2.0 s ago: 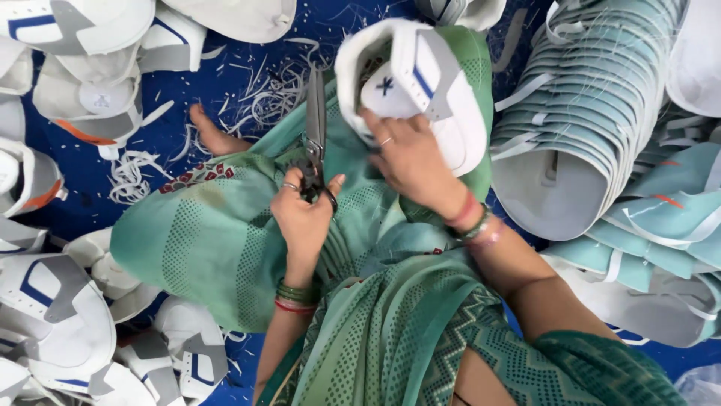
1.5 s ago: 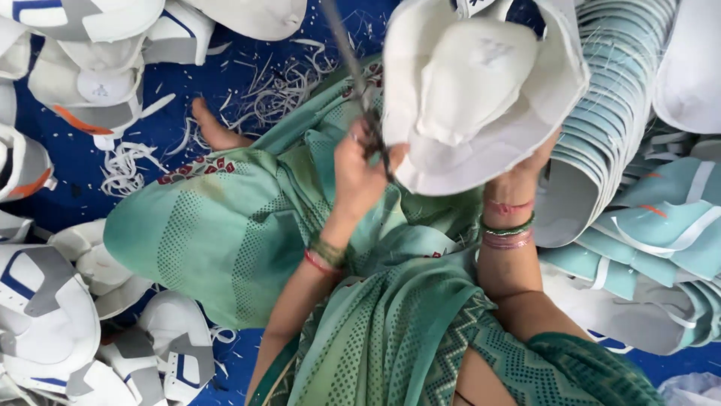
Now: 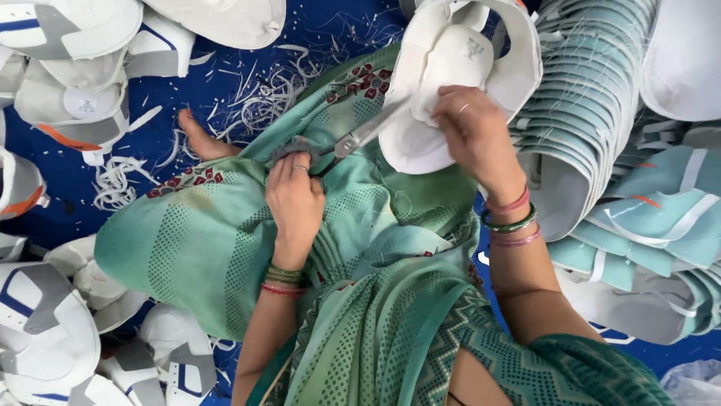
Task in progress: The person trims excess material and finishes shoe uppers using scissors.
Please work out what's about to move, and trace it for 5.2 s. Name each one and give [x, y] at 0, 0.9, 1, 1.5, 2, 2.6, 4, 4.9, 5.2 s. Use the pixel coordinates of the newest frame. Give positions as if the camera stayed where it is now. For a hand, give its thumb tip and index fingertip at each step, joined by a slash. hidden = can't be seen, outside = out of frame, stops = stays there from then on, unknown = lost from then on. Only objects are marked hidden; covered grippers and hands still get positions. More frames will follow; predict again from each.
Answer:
large metal scissors: [347, 144] [372, 148] [372, 148] [375, 149] [334, 85] [237, 92] [305, 168] [300, 199] [283, 185]
white shoe upper with grey and blue trim: [456, 79] [460, 80] [461, 81] [459, 81] [446, 81] [377, 62] [456, 61] [396, 31] [390, 31]
left hand: [312, 178]/[306, 151] [334, 185]/[330, 160] [332, 185]/[329, 160] [331, 173]/[330, 148] [372, 136]/[339, 120] [324, 132]/[307, 122] [296, 213]/[273, 170] [322, 234]/[290, 200] [311, 219]/[280, 192]
right hand: [441, 114]/[440, 110] [454, 132]/[450, 103] [451, 134]/[444, 110] [458, 97]/[456, 97] [447, 132]/[444, 133] [461, 122]/[431, 81] [494, 113]/[441, 78] [451, 41]/[382, 44] [460, 53]/[401, 34]

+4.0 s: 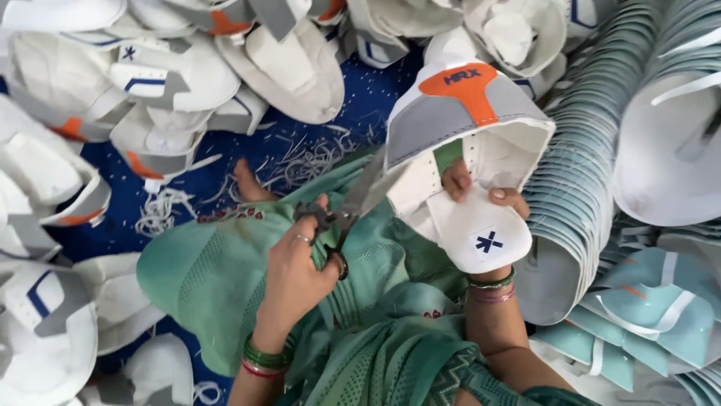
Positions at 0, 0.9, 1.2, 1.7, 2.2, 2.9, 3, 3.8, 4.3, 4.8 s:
large metal scissors: [347, 214] [330, 245] [319, 231] [323, 234] [317, 219] [298, 218] [299, 218] [307, 215] [305, 214] [303, 223]
white shoe upper with grey and blue trim: [471, 152] [429, 129] [426, 129] [452, 149] [456, 151] [465, 158] [465, 158] [459, 157] [437, 119] [434, 101]
left hand: [331, 252]/[323, 212] [342, 280]/[322, 244] [336, 264]/[316, 235] [355, 256]/[341, 237] [285, 249]/[274, 232] [248, 251]/[245, 240] [247, 251]/[244, 238] [255, 244]/[251, 231] [299, 246]/[293, 229] [304, 257]/[298, 249]
right hand: [497, 189]/[459, 163] [467, 141]/[418, 136] [474, 148]/[432, 132] [470, 185]/[455, 154] [488, 176]/[468, 132] [497, 187]/[474, 141] [496, 189]/[473, 145] [482, 189]/[471, 137] [494, 139]/[464, 108] [471, 145]/[452, 117]

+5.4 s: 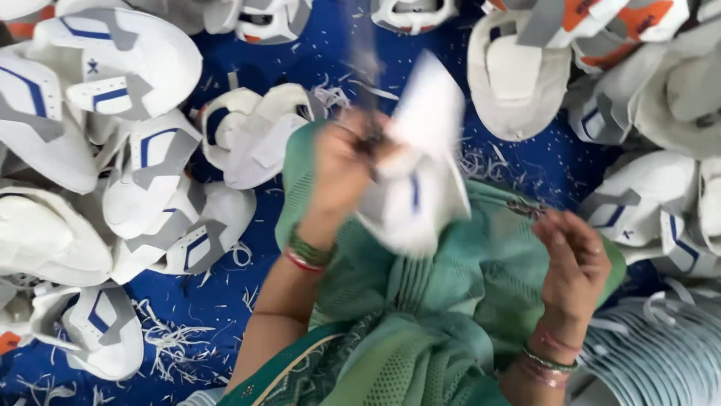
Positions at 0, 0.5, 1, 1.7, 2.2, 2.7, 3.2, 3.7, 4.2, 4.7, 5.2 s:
large metal scissors: [366, 96] [321, 36] [510, 236] [515, 229] [518, 228] [513, 222] [514, 218] [511, 220] [519, 220] [510, 217] [511, 224]
white shoe upper with orange heel: [268, 17] [268, 17] [268, 17] [226, 15] hidden hidden hidden hidden hidden hidden hidden
white shoe upper with orange heel: hidden hidden hidden hidden hidden hidden outside outside outside outside [395, 39]
white shoe upper with orange heel: hidden hidden hidden hidden hidden hidden hidden hidden hidden [308, 24] [320, 67]
white shoe upper with grey and blue trim: hidden hidden hidden hidden hidden hidden [259, 18] [270, 0] outside [245, 6] [245, 6]
left hand: [380, 149]/[375, 133] [331, 70]/[328, 69] [383, 65]/[384, 30] [184, 9]/outside [280, 13]/outside [278, 10]/outside [305, 99]/[305, 92] outside outside [368, 48]/[373, 12] [378, 80]/[375, 70]
right hand: [552, 236]/[561, 215] [522, 235]/[519, 222] [488, 219]/[471, 209] [489, 211]/[473, 204] [492, 208]/[477, 202] [486, 207]/[471, 200] [484, 202]/[469, 195] [484, 205]/[469, 197] [491, 205]/[474, 199] [488, 203]/[471, 196] [484, 204]/[469, 195]

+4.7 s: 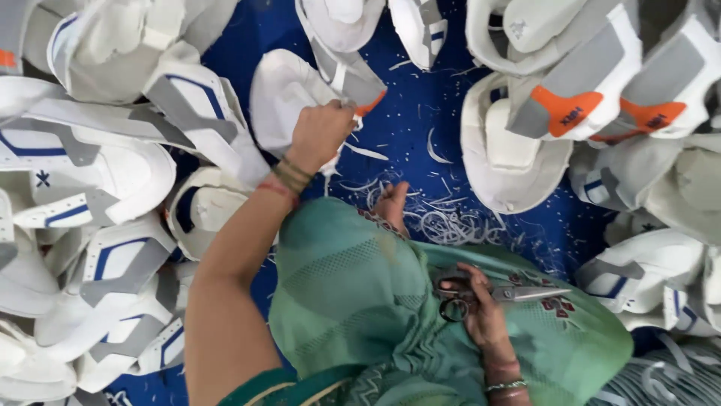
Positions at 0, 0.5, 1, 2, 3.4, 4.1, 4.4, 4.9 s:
large metal scissors: [502, 293] [504, 301] [500, 294] [502, 294] [508, 287] [533, 352] [555, 400] outside
white shoe upper with orange heel: [351, 73] [379, 117] [405, 130] [456, 183] [456, 183] [504, 290] [501, 317] [568, 329]
white shoe upper with orange heel: [291, 101] [304, 142] [312, 124] [280, 139] hidden hidden hidden hidden
white shoe upper with grey and blue trim: hidden hidden hidden hidden hidden [319, 121] [321, 136] [321, 136]
left hand: [351, 127]/[355, 97] [362, 159]/[359, 150] [354, 220]/[360, 205] [77, 2]/outside unknown
right hand: [479, 279]/[462, 266] [475, 280]/[459, 267] [472, 280]/[457, 266] [475, 276]/[459, 263] [479, 269]/[465, 257] [505, 320]/[497, 310] [535, 364]/[515, 346] outside

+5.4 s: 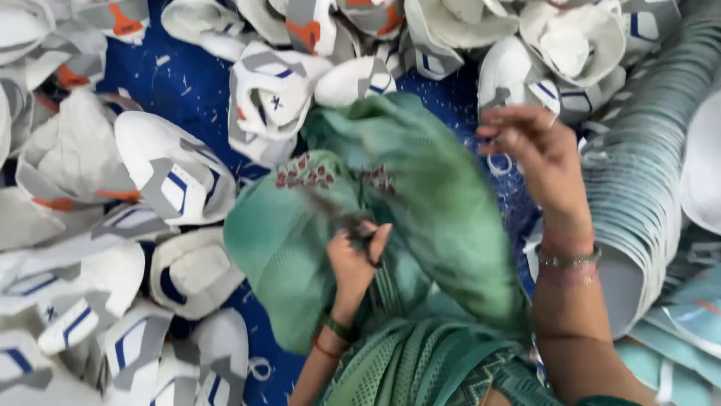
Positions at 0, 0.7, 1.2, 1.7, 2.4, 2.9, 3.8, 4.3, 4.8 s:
large metal scissors: [344, 220] [335, 29] [69, 28] [126, 146] [167, 249] [133, 300] [115, 325] [91, 313] [51, 189]
white shoe upper with grey and blue trim: [356, 79] [371, 61] [135, 17] [229, 90] [292, 165] [278, 201] [294, 221] [259, 207] [228, 97]
left hand: [385, 227]/[373, 230] [352, 48]/[331, 33] [49, 15]/[66, 13] [175, 121]/[153, 129] [232, 205]/[227, 209] [215, 248]/[207, 240] [214, 270]/[201, 264] [180, 253]/[172, 251] [158, 155]/[151, 147]
right hand: [491, 144]/[483, 120] [416, 140]/[408, 127] [398, 111]/[397, 90] [425, 87]/[422, 79] [404, 122]/[406, 97] [375, 137]/[386, 111] [380, 142]/[388, 125] [380, 86]/[397, 61] [352, 181]/[354, 167]

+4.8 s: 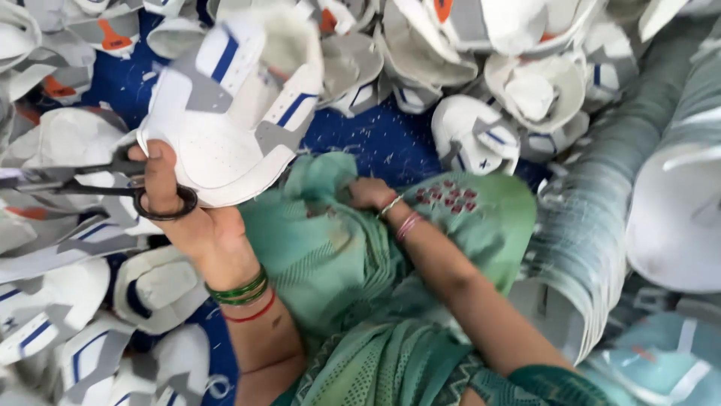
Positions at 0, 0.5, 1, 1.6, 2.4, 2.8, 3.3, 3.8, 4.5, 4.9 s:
large metal scissors: [51, 180] [282, 167] [417, 239] [354, 187] [402, 184] [409, 211] [406, 210] [422, 219] [441, 214] [412, 188]
white shoe upper with grey and blue trim: [234, 107] [407, 139] [526, 145] [451, 104] [488, 212] [479, 203] [478, 199] [483, 209] [488, 207] [496, 204]
left hand: [161, 156]/[154, 148] [342, 192]/[337, 186] [428, 279]/[423, 275] [377, 237]/[381, 240] [378, 208]/[381, 173] [369, 211]/[381, 192] [366, 212]/[378, 193] [383, 212]/[393, 202] [404, 202]/[412, 192] [387, 204]/[393, 190]
right hand: [342, 198]/[344, 185] [452, 180]/[447, 172] [552, 146]/[582, 116] [481, 98]/[495, 65] [534, 232]/[540, 220] [481, 238]/[480, 230] [476, 223]/[480, 218] [551, 223]/[562, 224] [504, 242]/[511, 240] [566, 261]/[577, 253]

